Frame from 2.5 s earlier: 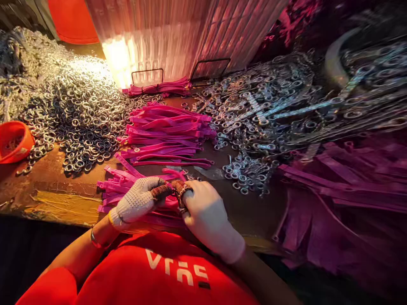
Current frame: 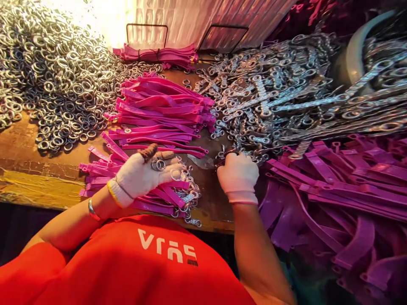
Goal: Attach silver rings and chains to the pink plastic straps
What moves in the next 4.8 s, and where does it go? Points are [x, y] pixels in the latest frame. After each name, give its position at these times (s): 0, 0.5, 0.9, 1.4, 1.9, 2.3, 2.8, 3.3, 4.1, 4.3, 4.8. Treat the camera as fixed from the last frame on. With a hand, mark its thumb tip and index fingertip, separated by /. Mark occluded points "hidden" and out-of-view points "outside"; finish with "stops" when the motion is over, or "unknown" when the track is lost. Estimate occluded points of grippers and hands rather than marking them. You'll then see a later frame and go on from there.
pink plastic strap: [169, 149] [169, 149] [169, 149] [169, 149] [167, 146] [166, 146] [142, 160] [139, 155] hidden hidden hidden
silver ring: [159, 164] [173, 179] [175, 183] [178, 181] [225, 165] [220, 164] [184, 177] [173, 183] hidden hidden hidden
silver chain clasp: [223, 156] [203, 169] [180, 184] [183, 183] [227, 169] [223, 170] [187, 176] [179, 180] hidden hidden hidden
silver ring: hidden hidden hidden hidden hidden hidden hidden hidden [160, 169] [165, 173] [171, 181]
silver chain clasp: hidden hidden hidden hidden hidden hidden hidden hidden [225, 162] [224, 164] [177, 184]
left hand: [161, 148]/[171, 153] [176, 178]/[173, 159] [176, 179]/[177, 173] [184, 198]/[186, 189] [193, 156]/[194, 158] [196, 155]/[196, 156] [184, 185]/[179, 189] [163, 191]/[164, 197] [166, 147]/[179, 162] [176, 173]/[184, 166] [180, 178]/[172, 191]

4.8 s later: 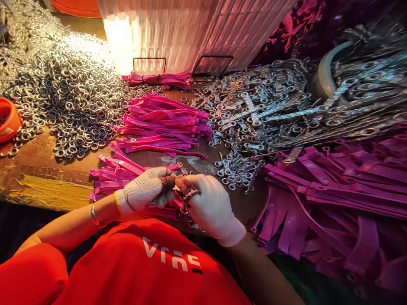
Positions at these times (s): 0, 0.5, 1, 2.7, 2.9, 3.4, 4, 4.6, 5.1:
pink plastic strap: hidden hidden [173, 146] [84, 160] [84, 160] hidden hidden hidden hidden
pink plastic strap: hidden hidden hidden hidden hidden [158, 170] [150, 163] [150, 155] [140, 165]
silver ring: [174, 182] [198, 183] hidden hidden hidden hidden hidden hidden hidden
silver chain clasp: [180, 186] [204, 189] [228, 180] hidden hidden hidden hidden hidden hidden
left hand: [181, 178]/[175, 191] [207, 174]/[197, 184] [198, 165]/[204, 168] [42, 156]/[38, 140] [122, 157]/[126, 152] [156, 170]/[151, 184] [166, 192]/[165, 197] [161, 192]/[158, 199] [117, 152]/[122, 149]
right hand: [185, 190]/[177, 184] [203, 191]/[200, 187] [223, 184]/[217, 177] [200, 202]/[188, 194] [193, 196]/[181, 189] [177, 188]/[169, 192] [183, 190]/[179, 194] [177, 196]/[175, 193] [196, 195]/[194, 194]

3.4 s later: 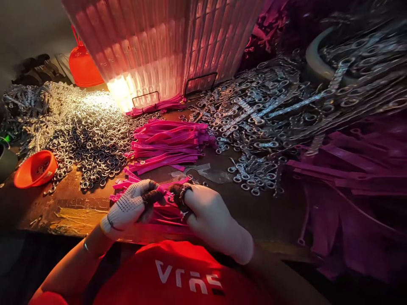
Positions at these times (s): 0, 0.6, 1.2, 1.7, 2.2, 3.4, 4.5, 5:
pink plastic strap: [167, 188] [160, 182] [160, 175] [152, 185] hidden hidden hidden hidden
pink plastic strap: hidden hidden hidden hidden [158, 158] [138, 180] [141, 180] hidden
left hand: [163, 188]/[163, 202] [182, 209]/[182, 214] [176, 209]/[175, 217] [130, 177]/[135, 173] [135, 160]/[139, 161] [183, 201]/[192, 193] [186, 194]/[182, 199] [213, 175]/[217, 177]
right hand: [188, 203]/[182, 208] [198, 205]/[194, 209] [193, 211]/[192, 209] [213, 209]/[211, 207] [216, 199]/[209, 201] [193, 208]/[174, 195] [198, 207]/[199, 204] [223, 191]/[222, 194]

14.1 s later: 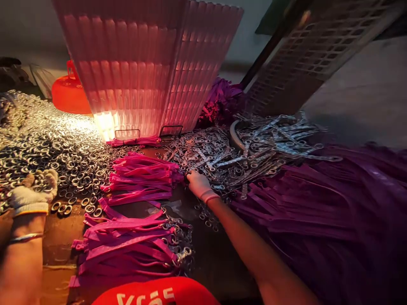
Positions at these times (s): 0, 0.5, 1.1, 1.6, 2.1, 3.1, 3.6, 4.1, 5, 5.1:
handful of silver rings: [39, 182] [102, 191] [133, 227] [125, 225] [135, 225] [151, 229] [142, 235] [128, 211] [141, 227] [132, 224]
silver chain clasp: [188, 176] [190, 193] [147, 208] [145, 212] [153, 213] [160, 227] [153, 228] [154, 225] [155, 220] [154, 204]
left hand: [32, 179]/[36, 176] [102, 182]/[102, 180] [136, 209]/[142, 208] [130, 205]/[135, 211] [143, 212]/[145, 216] [160, 224]/[155, 231] [151, 220]/[147, 231] [139, 196]/[136, 201] [149, 214]/[148, 219] [140, 209]/[141, 212]
right hand: [190, 181]/[189, 181] [192, 194]/[186, 188] [145, 212]/[141, 201] [145, 211]/[143, 212] [159, 214]/[143, 201] [166, 233]/[157, 228] [153, 230]/[151, 234] unknown

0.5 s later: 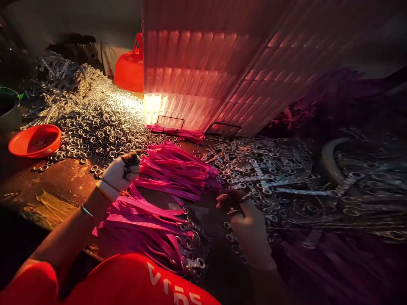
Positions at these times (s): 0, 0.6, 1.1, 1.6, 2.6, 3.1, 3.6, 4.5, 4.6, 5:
handful of silver rings: [132, 165] [151, 207] [144, 202] [153, 206] [168, 217] [157, 218] [151, 191] [158, 211] [150, 205] [144, 208]
silver chain clasp: [223, 200] [169, 196] [166, 199] [173, 203] [176, 220] [169, 216] [170, 214] [173, 210] [176, 196] [174, 195]
left hand: [133, 157]/[134, 155] [158, 193]/[164, 194] [153, 186]/[156, 194] [165, 198]/[165, 203] [178, 216]/[170, 221] [170, 209]/[163, 217] [166, 182]/[160, 186] [169, 203]/[167, 206] [161, 195]/[162, 197] [153, 198]/[150, 200]
right hand: [225, 203]/[220, 193] [166, 199]/[165, 188] [166, 198]/[164, 199] [179, 206]/[167, 188] [181, 227]/[173, 218] [168, 218]/[165, 221] unknown

